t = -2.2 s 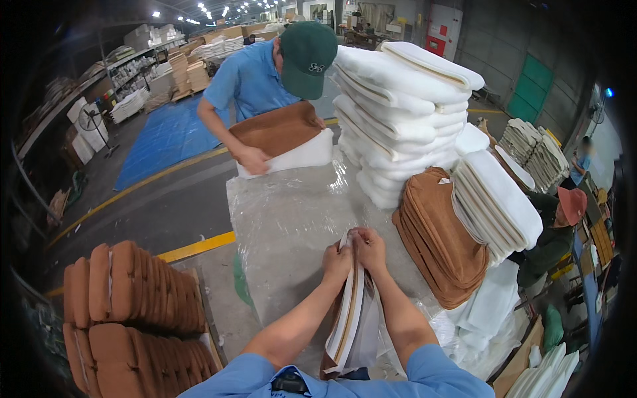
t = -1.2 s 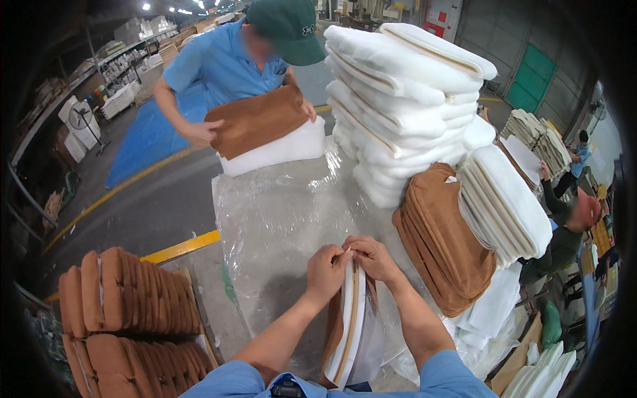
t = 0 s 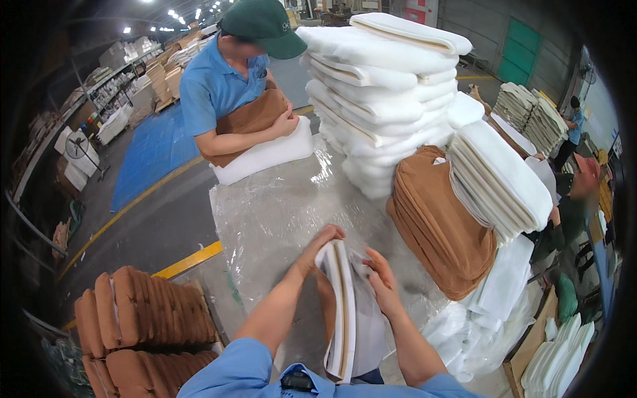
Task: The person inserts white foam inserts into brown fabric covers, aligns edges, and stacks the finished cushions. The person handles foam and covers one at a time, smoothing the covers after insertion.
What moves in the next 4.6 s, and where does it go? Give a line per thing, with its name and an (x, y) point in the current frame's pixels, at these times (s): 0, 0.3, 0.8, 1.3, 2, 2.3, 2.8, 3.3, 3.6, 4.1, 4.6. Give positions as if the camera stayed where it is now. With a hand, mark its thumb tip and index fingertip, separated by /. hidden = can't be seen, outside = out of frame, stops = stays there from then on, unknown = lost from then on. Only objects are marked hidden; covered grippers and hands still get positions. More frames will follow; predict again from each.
brown fabric cushion with white foam insert: (345, 306) (321, 320) (332, 316) (347, 320) (355, 320) (354, 323) (353, 320) (324, 322) (325, 311) (358, 309) (322, 327)
left hand: (335, 228)/(344, 234) (254, 259)/(261, 265) (263, 366)/(267, 347) (347, 302)/(345, 274) (383, 254)/(383, 251) (372, 256)/(373, 255) (373, 252)/(372, 251) (348, 273)/(326, 244) (354, 269)/(339, 237) (345, 330)/(334, 287) (265, 326)/(276, 312)
right hand: (366, 275)/(369, 250) (401, 353)/(387, 342) (407, 241)/(383, 247) (370, 265)/(384, 247) (383, 261)/(383, 267) (373, 271)/(375, 273) (380, 239)/(372, 244) (345, 241)/(351, 242) (375, 249)/(362, 252) (424, 228)/(403, 241) (378, 280)/(347, 282)

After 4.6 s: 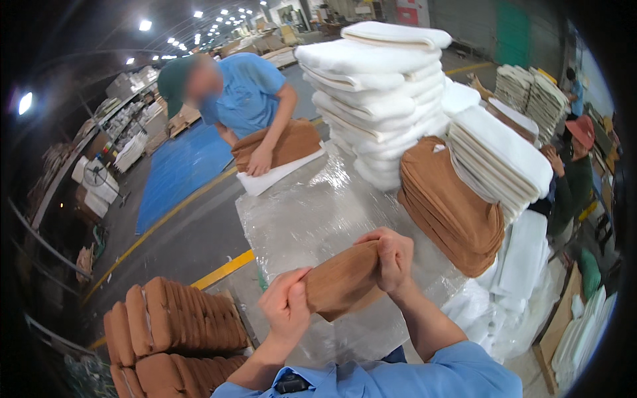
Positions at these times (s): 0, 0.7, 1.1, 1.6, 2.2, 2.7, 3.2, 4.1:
brown fabric cushion with white foam insert: (344, 281) (311, 327) (321, 317) (296, 314) (339, 306) (361, 286) (358, 287) (378, 284)
left hand: (298, 279)/(307, 272) (216, 357)/(242, 342) (211, 342)/(235, 327) (203, 353)/(216, 338) (268, 348)/(275, 342) (340, 353)/(329, 341) (362, 361)/(340, 356) (353, 218)/(354, 226)
right hand: (385, 235)/(364, 246) (384, 281)/(373, 288) (296, 338)/(297, 315) (368, 269)/(360, 276) (392, 227)/(370, 245) (379, 212)/(369, 212) (341, 223)/(342, 209) (360, 216)/(362, 211)

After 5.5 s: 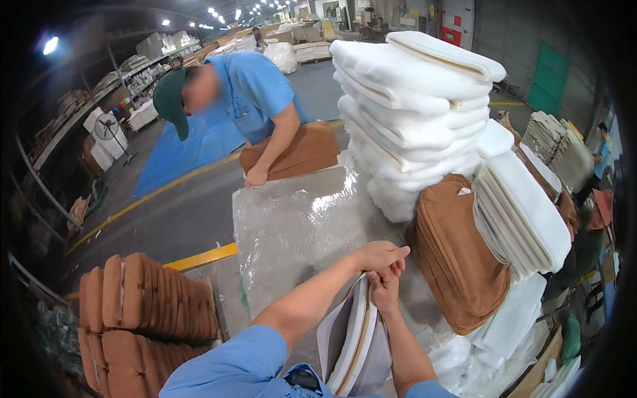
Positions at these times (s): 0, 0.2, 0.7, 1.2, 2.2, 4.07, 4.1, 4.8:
brown fabric cushion with white foam insert: (356, 333) (356, 332) (363, 343) (326, 333) (320, 335) (318, 375) (320, 379) (326, 370)
left hand: (408, 251)/(400, 268) (366, 237)/(376, 244) (302, 350)/(308, 349) (314, 354)/(307, 333) (316, 376)/(320, 358) (253, 380)/(263, 375) (259, 385)/(266, 379) (283, 353)/(270, 351)
right hand: (369, 271)/(365, 269) (372, 268)/(368, 269) (444, 305)/(434, 301) (358, 300)/(363, 282) (356, 305)/(356, 285) (396, 349)/(386, 350) (391, 357)/(383, 357) (363, 343)/(382, 339)

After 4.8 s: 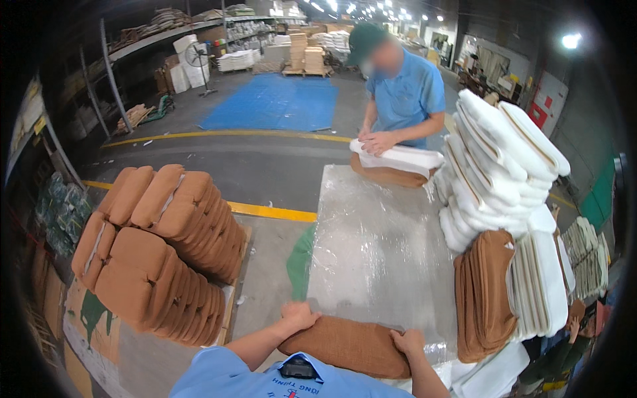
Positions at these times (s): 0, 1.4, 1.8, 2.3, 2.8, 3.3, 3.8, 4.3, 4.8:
brown fabric cushion with white foam insert: (348, 345) (347, 342) (347, 340) (346, 337) (344, 321) (358, 297) (374, 279) (358, 326) (355, 340)
left hand: (320, 315)/(306, 310) (325, 304)/(318, 309) (341, 335)/(339, 325) (293, 316)/(302, 317) (290, 276)/(309, 285) (326, 299)/(320, 300) (348, 255)/(350, 263) (347, 301)/(342, 307) (345, 345)/(349, 330)
right hand: (390, 333)/(403, 337) (399, 313)/(396, 316) (358, 339)/(357, 329) (412, 334)/(403, 332) (369, 339)/(382, 317) (381, 307)/(389, 299) (383, 314)/(391, 298) (368, 349)/(359, 348) (380, 360)/(377, 359)

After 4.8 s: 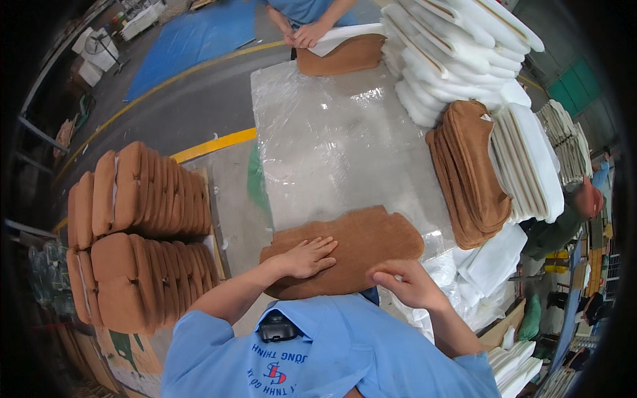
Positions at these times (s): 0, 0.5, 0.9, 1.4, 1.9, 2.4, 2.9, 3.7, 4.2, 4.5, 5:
brown fabric cushion with white foam insert: (343, 253) (340, 254) (336, 253) (335, 252) (333, 254) (340, 254) (344, 250) (337, 240) (337, 232) (340, 228) (349, 217)
left hand: (334, 262)/(333, 242) (311, 243)/(307, 227) (265, 231)/(244, 218) (290, 237)/(269, 235) (309, 231)/(302, 228) (316, 213)/(309, 217) (314, 230)/(314, 215) (238, 221)/(264, 226) (251, 215)/(276, 217) (253, 214)/(274, 210) (289, 178)/(283, 136)
right hand: (374, 277)/(370, 275) (356, 249)/(362, 228) (379, 225)/(394, 196) (372, 224)/(387, 214) (355, 219)/(356, 207) (345, 211)/(349, 213) (331, 239)/(326, 221) (433, 203)/(412, 205) (430, 210)/(411, 213) (429, 208)/(410, 209) (421, 199)/(400, 195)

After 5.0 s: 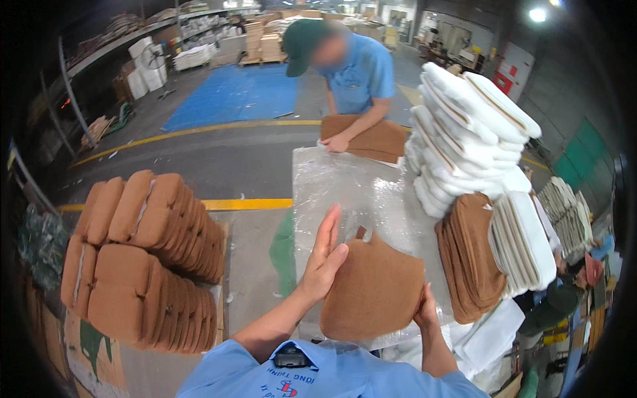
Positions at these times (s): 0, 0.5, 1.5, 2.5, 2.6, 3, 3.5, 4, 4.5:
brown fabric cushion with white foam insert: (372, 287) (398, 311) (355, 280) (368, 303) (358, 312) (234, 353) (138, 364) (92, 256) (75, 229)
left hand: (344, 244)/(343, 213) (349, 296)/(358, 302) (258, 279)/(272, 278) (293, 314)/(314, 309) (285, 324)/(307, 316) (197, 393)/(176, 367) (96, 368)/(82, 350) (85, 348)/(85, 345) (61, 292)/(58, 292)
right hand: (431, 280)/(412, 276) (467, 295)/(458, 283) (439, 278)/(431, 270) (396, 284)/(406, 267) (389, 293)/(401, 272) (302, 346)/(309, 302) (194, 382)/(189, 353) (103, 284)/(110, 273) (78, 249)/(84, 246)

